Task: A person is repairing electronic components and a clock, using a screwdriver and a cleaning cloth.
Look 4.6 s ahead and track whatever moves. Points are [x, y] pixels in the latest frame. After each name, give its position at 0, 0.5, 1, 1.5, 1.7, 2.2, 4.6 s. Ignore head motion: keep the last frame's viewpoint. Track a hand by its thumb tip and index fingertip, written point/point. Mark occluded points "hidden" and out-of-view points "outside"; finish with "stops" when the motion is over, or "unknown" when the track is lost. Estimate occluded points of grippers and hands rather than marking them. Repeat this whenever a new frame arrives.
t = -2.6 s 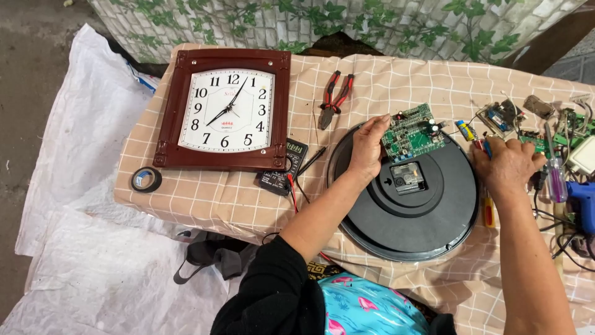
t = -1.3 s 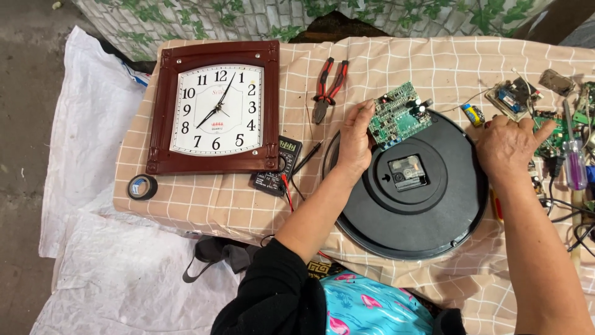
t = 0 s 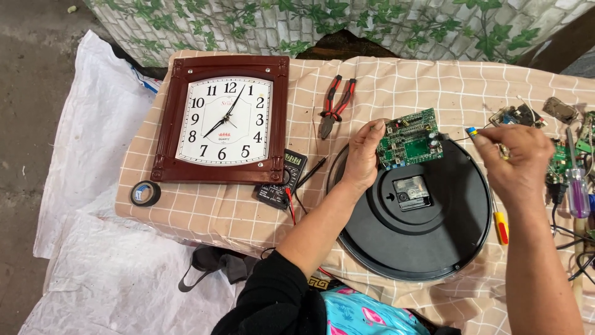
green circuit board with capacitors: [409, 139] [408, 140] [427, 148] [417, 142] stops
left hand: [382, 128]/[384, 121] [384, 128]/[387, 119] [403, 137]/[408, 123] [389, 135]/[388, 125] [384, 134]/[381, 123] [383, 134]/[384, 124] [387, 133]/[392, 121]
right hand: [476, 139]/[482, 133] [441, 136]/[440, 133] [465, 143]/[466, 143] outside [574, 197]/[594, 188] [565, 196]/[585, 180] [583, 236]/outside

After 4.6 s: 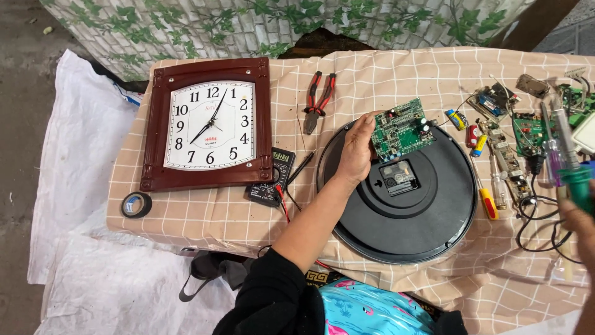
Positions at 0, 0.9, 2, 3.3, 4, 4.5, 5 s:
green-handled soldering iron: [575, 175] [451, 192] [440, 193] [439, 191] [440, 192] [440, 191] [475, 193]
left hand: [370, 122]/[374, 110] [373, 122]/[382, 111] [376, 121]/[386, 114] [374, 122]/[383, 114] [374, 122]/[383, 117] [374, 121]/[383, 114] [373, 121]/[381, 124]
right hand: [566, 202]/[584, 183] [460, 212]/[465, 189] [451, 211]/[451, 187] [449, 211]/[450, 186] [449, 210]/[449, 187] [449, 211]/[449, 187] [482, 218]/[486, 190]

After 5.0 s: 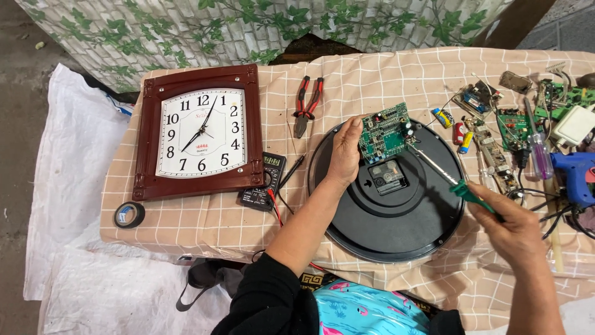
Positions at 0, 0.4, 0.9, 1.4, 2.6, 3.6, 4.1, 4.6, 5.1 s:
green-handled soldering iron: [460, 189] [548, 170] [543, 165] [536, 162] [535, 162] [536, 163] [481, 177] [445, 194] [441, 195]
right hand: [469, 213]/[471, 185] [549, 187]/[554, 170] [549, 180]/[555, 164] [538, 176]/[546, 160] [536, 178]/[547, 161] [536, 178]/[549, 163] [488, 203]/[496, 183] [458, 215]/[459, 199] [455, 217]/[454, 199]

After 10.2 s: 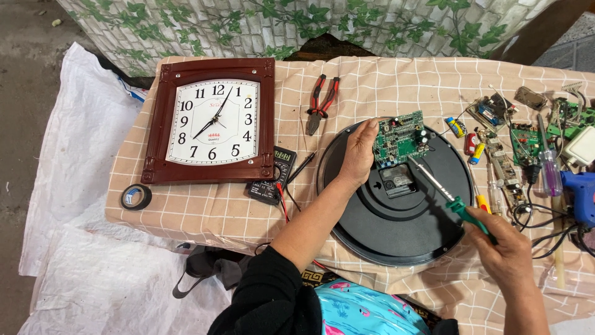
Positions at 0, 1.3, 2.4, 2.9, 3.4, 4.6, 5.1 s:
green-handled soldering iron: [456, 205] [557, 188] [554, 180] stops
right hand: [465, 231]/[469, 210] [558, 200]/[570, 190] [557, 191]/[566, 182] [553, 195]/[567, 184] stops

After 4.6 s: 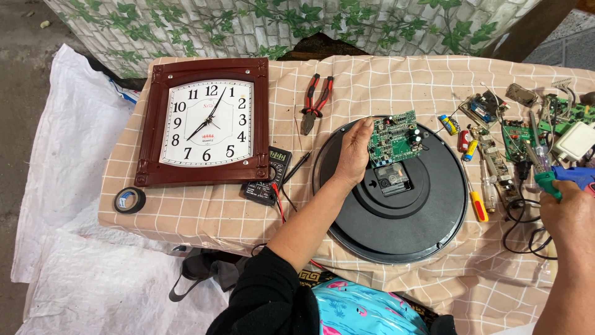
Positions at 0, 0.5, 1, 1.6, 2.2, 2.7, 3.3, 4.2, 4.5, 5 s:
green-handled soldering iron: [545, 178] [545, 178] [544, 178] [545, 179] [546, 179] [494, 188] [448, 201] stops
right hand: [545, 191]/[558, 181] [545, 192]/[558, 182] [544, 192]/[559, 180] [544, 192]/[559, 180] [544, 193]/[557, 183] [498, 215]/[508, 194] [461, 223]/[462, 203] stops

